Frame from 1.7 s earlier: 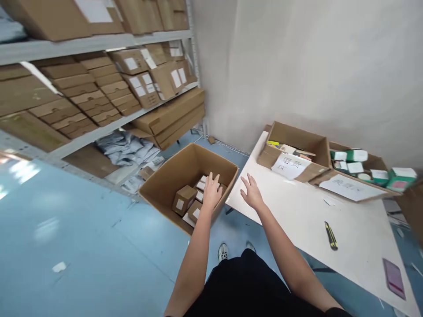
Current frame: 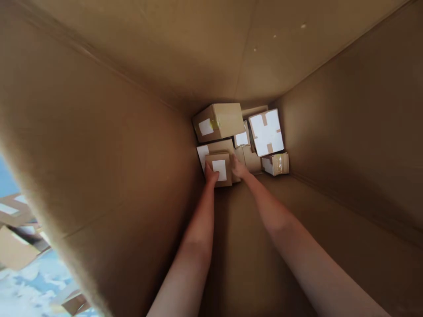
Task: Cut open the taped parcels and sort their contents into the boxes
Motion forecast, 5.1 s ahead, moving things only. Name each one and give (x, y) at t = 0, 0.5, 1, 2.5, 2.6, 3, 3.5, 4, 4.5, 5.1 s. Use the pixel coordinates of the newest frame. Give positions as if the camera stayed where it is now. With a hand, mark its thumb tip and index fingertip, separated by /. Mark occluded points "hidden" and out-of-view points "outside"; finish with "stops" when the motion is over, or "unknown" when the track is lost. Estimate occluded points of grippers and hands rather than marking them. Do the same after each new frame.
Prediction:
small taped cardboard parcel with white label: (219, 170) (228, 173) hidden outside outside outside outside outside outside outside

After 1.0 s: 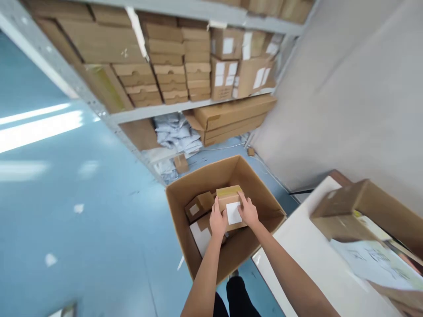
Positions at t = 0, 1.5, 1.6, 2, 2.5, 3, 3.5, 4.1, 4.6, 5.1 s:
small taped cardboard parcel with white label: (231, 208) outside outside outside outside outside outside outside outside outside
left hand: (224, 211)/(217, 196) outside/(367, 314) outside/(374, 316) outside outside/(371, 298) outside/(369, 296) outside/(370, 299) outside/(373, 306) outside/(374, 305) outside/(378, 310)
right hand: (241, 207)/(240, 192) outside outside outside outside outside outside outside/(392, 312) outside outside

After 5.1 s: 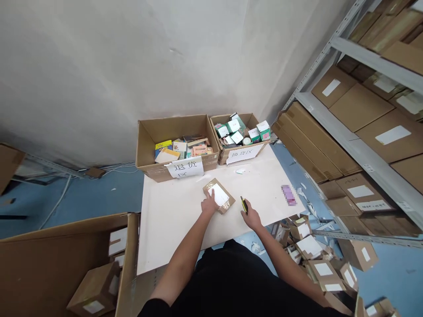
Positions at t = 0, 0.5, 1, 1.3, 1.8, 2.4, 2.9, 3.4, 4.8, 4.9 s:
yellow and black utility knife: (245, 206) (237, 189) (242, 201) (241, 200) (245, 206) (227, 181) (238, 199) (242, 204) stops
left hand: (221, 208)/(213, 190) (225, 207)/(215, 202) unknown
right hand: (242, 212)/(244, 200) (234, 188)/(236, 186) (237, 194)/(240, 197) (236, 194)/(239, 197) (241, 199)/(243, 203) (223, 183)/(229, 181) (229, 200)/(236, 197) (237, 196)/(240, 201) stops

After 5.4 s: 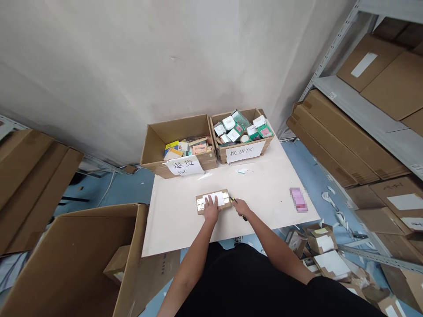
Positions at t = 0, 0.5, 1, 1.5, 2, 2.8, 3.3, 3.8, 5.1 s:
small taped cardboard parcel with white label: (213, 202) (212, 202) (215, 201) (213, 201) (198, 201) (173, 208) (185, 208) stops
yellow and black utility knife: (239, 209) (239, 212) (232, 202) (228, 196) (208, 207) (181, 213) (184, 199) (182, 197) (208, 201)
left hand: (220, 209)/(216, 196) (219, 209)/(215, 196) (211, 203)/(205, 195) (205, 207)/(202, 203) (198, 220)/(193, 209) (170, 218)/(173, 197) (186, 219)/(181, 201) (188, 219)/(180, 200) (188, 215)/(185, 208)
right hand: (231, 201)/(234, 206) (232, 206)/(234, 210) (225, 199)/(231, 198) (225, 189)/(225, 192) (203, 199)/(204, 200) (174, 207)/(179, 208) (180, 200)/(184, 199) (181, 204)/(184, 201) (204, 197)/(208, 199)

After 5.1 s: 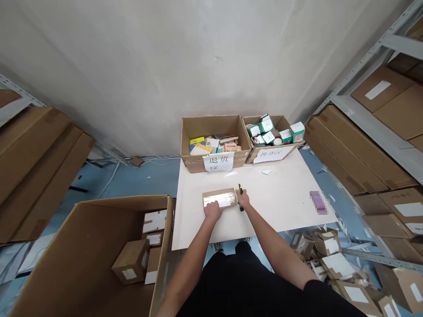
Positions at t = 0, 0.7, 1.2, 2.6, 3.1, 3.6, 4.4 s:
yellow and black utility knife: (241, 196) (243, 203) (246, 211) (244, 208) (245, 211) (246, 214) (239, 186)
right hand: (237, 192)/(239, 194) (235, 192)/(239, 200) (240, 199)/(242, 207) (236, 196)/(241, 204) (237, 200)/(240, 207) (240, 200)/(241, 209) (231, 187)/(237, 186)

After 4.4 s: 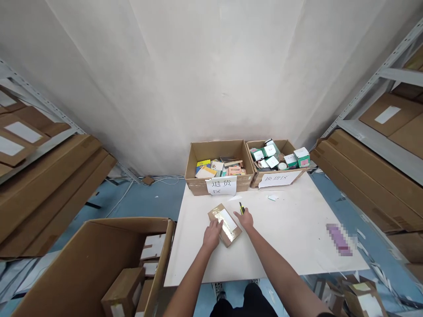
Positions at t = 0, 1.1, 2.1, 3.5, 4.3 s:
small taped cardboard parcel with white label: (225, 225) (244, 224) (248, 223) (253, 231) (254, 231)
yellow and black utility knife: (243, 212) (274, 229) (290, 228) stops
left hand: (217, 235)/(223, 222) (251, 232)/(242, 219) (244, 225)/(236, 213) (239, 231)/(228, 221) (261, 263)/(254, 241)
right hand: (234, 213)/(241, 213) (261, 217)/(266, 225) (284, 225)/(286, 220) (266, 226)/(267, 216) (257, 220)/(254, 204)

